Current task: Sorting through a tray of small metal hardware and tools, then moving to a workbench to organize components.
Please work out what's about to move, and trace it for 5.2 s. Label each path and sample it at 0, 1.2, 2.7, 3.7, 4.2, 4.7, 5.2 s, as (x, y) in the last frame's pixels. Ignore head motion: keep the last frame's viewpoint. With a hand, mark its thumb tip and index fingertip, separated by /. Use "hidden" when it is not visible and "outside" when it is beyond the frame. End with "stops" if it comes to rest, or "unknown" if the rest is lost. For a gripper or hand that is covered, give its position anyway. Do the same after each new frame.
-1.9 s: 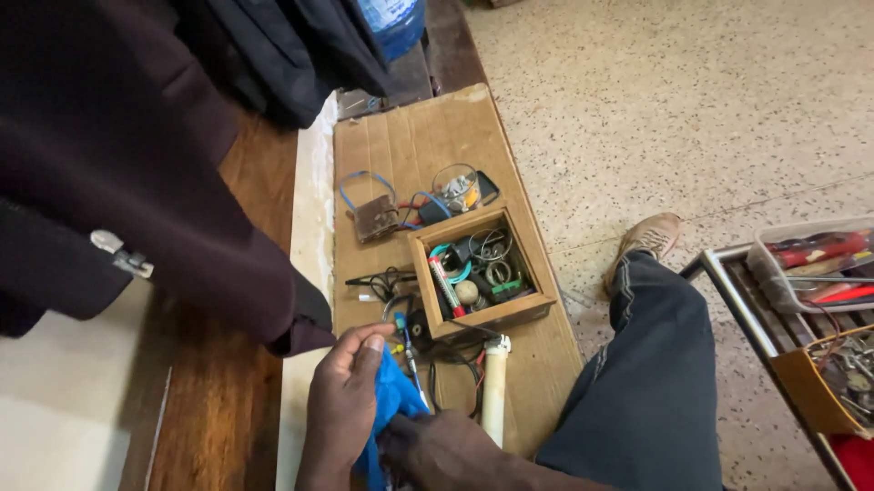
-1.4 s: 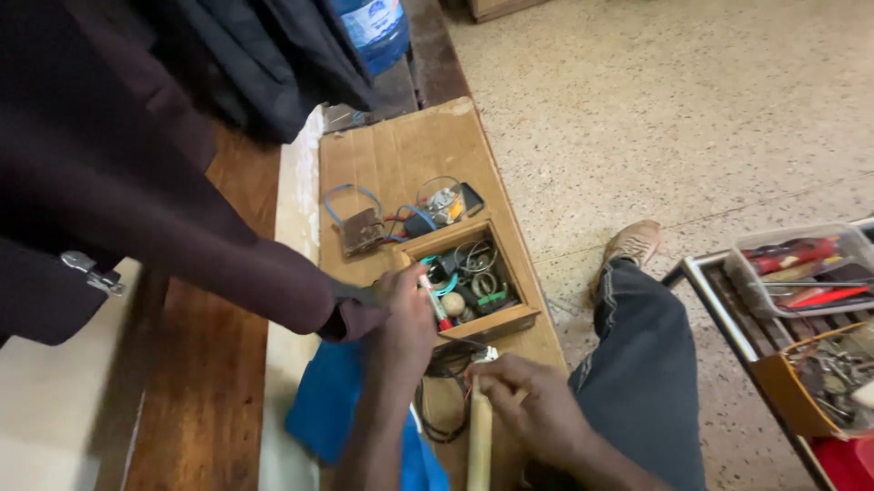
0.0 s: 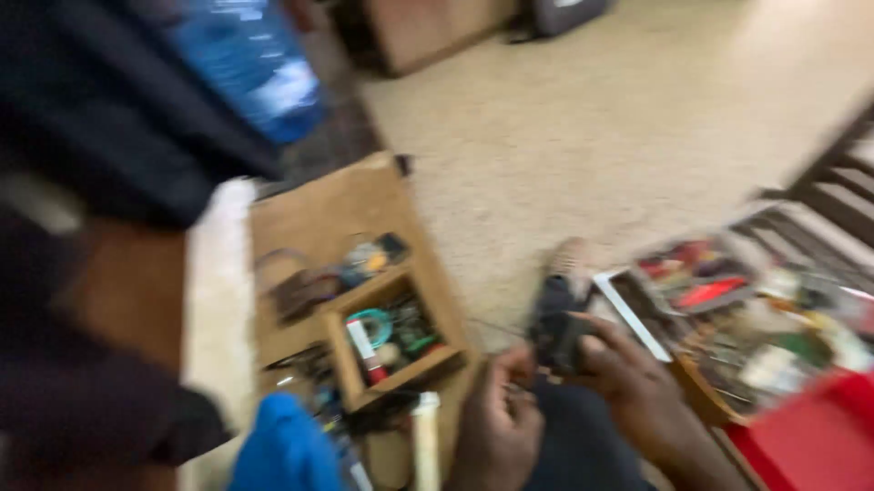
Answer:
black plug adapter: (560, 341) (540, 370) (739, 296) hidden hidden hidden hidden
red and white marker: (366, 351) (398, 332) hidden (706, 274) stops
teal tape dispenser: (369, 329) (369, 329) (369, 329) (369, 329) (398, 314) (392, 323) (534, 411)
small white tape roll: hidden hidden (371, 324) hidden hidden (374, 316) (478, 384)
left hand: (518, 400)/(529, 357) (397, 322)/(382, 298) (440, 364)/(443, 355) (318, 359)/(332, 344) (387, 331)/(396, 324) (379, 334)/(383, 330) (485, 397)/(488, 383)
right hand: (590, 344)/(563, 321) (557, 362)/(538, 333) (766, 262)/(716, 276) outside unknown

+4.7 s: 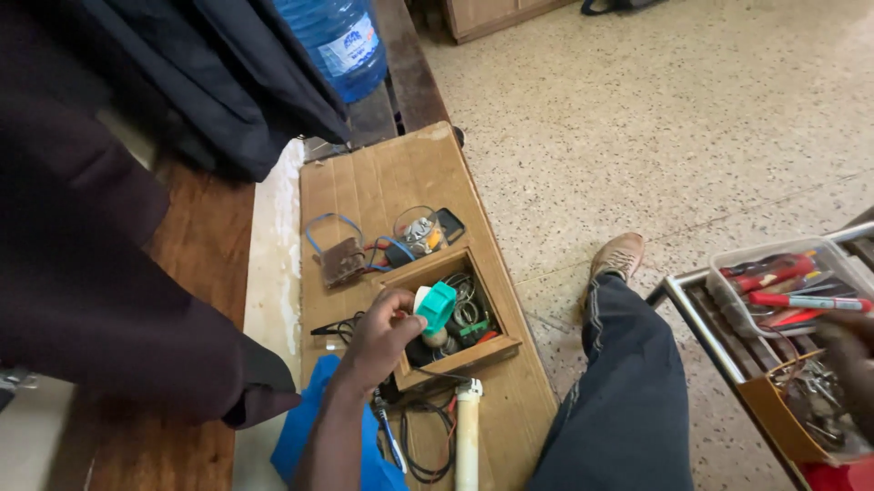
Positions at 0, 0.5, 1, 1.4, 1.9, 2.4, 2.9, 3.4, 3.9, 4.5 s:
teal tape dispenser: (437, 307) (586, 423) (662, 433) (627, 412) (554, 419) (726, 409) outside hidden hidden outside
small white tape roll: (421, 299) (530, 388) (556, 384) (586, 399) (644, 401) (716, 404) hidden hidden hidden outside
wooden box of hardware: (451, 318) (451, 318) (451, 318) (451, 318) (451, 318) (451, 318) (451, 318) (442, 312) (450, 339) (717, 419)
left hand: (422, 317)/(425, 312) (536, 403)/(537, 386) (530, 374)/(568, 376) (584, 419)/(586, 404) (537, 428)/(547, 401) (688, 449)/(714, 403) (533, 394)/(539, 375) (406, 335)/(396, 337) (404, 351)/(382, 349) (620, 384)/(593, 377)
right hand: (822, 329)/(815, 323) (593, 442)/(586, 413) (668, 422)/(608, 384) (633, 392)/(609, 362) (564, 407)/(546, 385) (714, 394)/(690, 372) outside (726, 317)/(726, 307) (553, 346)/(547, 322) (800, 427)/(810, 394)

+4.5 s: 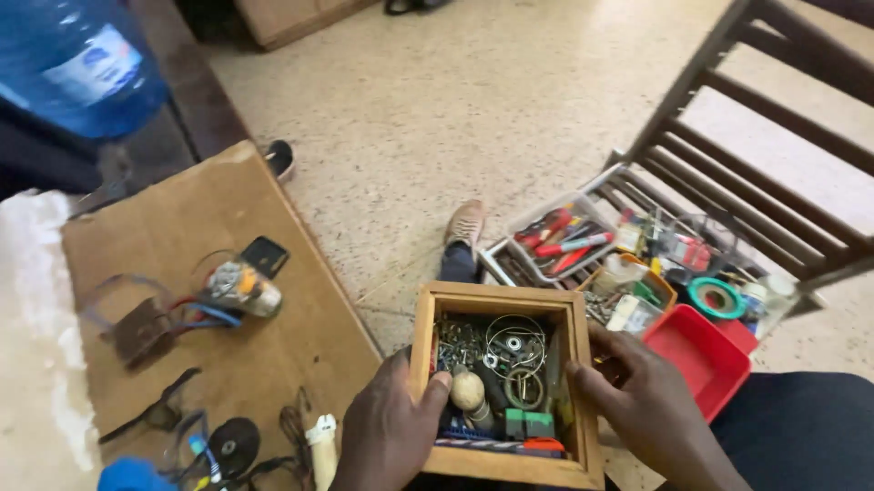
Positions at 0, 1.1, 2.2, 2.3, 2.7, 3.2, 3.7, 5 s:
wooden box of hardware: (500, 385) (525, 390) (504, 371) (505, 372) (500, 372) (514, 390) (511, 391) (507, 390)
round black disc: hidden (464, 408) (743, 309) (744, 315) (708, 299) hidden hidden hidden
small red packet: (434, 352) (434, 352) (434, 352) (434, 352) (434, 352) (434, 352) (434, 352) (476, 362)
left hand: (442, 373)/(425, 372) (458, 349)/(456, 332) (460, 354)/(442, 340) (461, 355)/(440, 340) (456, 353)/(437, 346) (456, 371)/(457, 351) (454, 375)/(444, 343) (476, 384)/(493, 343)
right hand: (572, 361)/(580, 328) (494, 406)/(491, 393) (753, 296)/(765, 313) (748, 300)/(756, 316) (699, 289)/(703, 300) (738, 276)/(734, 290) (573, 334)/(566, 316) (567, 340)/(561, 323)

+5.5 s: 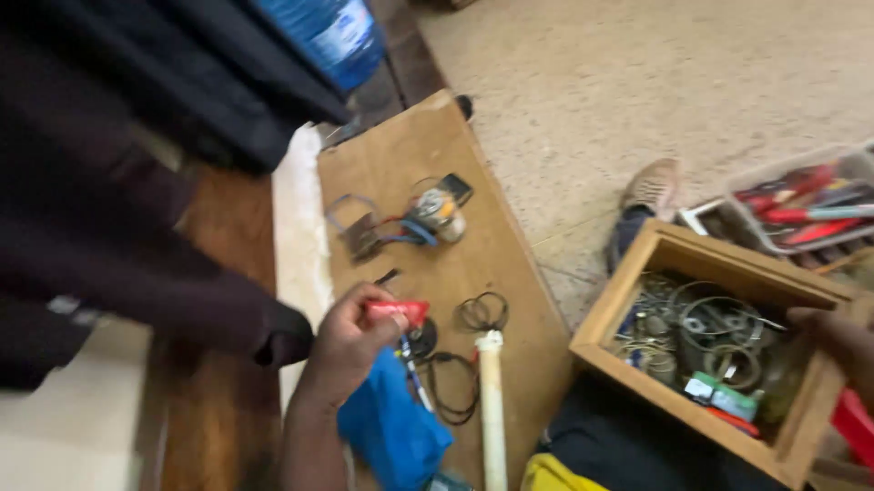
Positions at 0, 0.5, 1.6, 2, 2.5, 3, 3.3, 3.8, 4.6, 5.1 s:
wooden box of hardware: (717, 355) (724, 340) (701, 346) (680, 354) (652, 338) (653, 338) (655, 336) (661, 336) (685, 345) (668, 345)
small red packet: (396, 312) (359, 385) hidden hidden hidden hidden hidden hidden hidden hidden
green terminal block: (721, 397) (721, 397) (715, 397) (690, 388) outside outside outside outside outside outside
black electrical tape roll: (731, 366) (731, 366) (731, 366) (731, 366) (731, 366) (731, 366) (731, 366) (731, 366) (665, 363) outside
left hand: (405, 319)/(396, 309) (361, 408)/(361, 409) (643, 319)/(621, 263) (630, 320)/(604, 264) (597, 312)/(578, 276) (595, 314)/(585, 283) (597, 311)/(581, 281) (600, 313)/(586, 281) (625, 316)/(598, 261) (609, 317)/(594, 276)
right hand: (792, 313)/(783, 312) (793, 308)/(777, 297) (695, 395)/(736, 396) (666, 382)/(709, 366) outside/(871, 284) outside/(865, 289) outside outside (678, 390)/(661, 365) outside

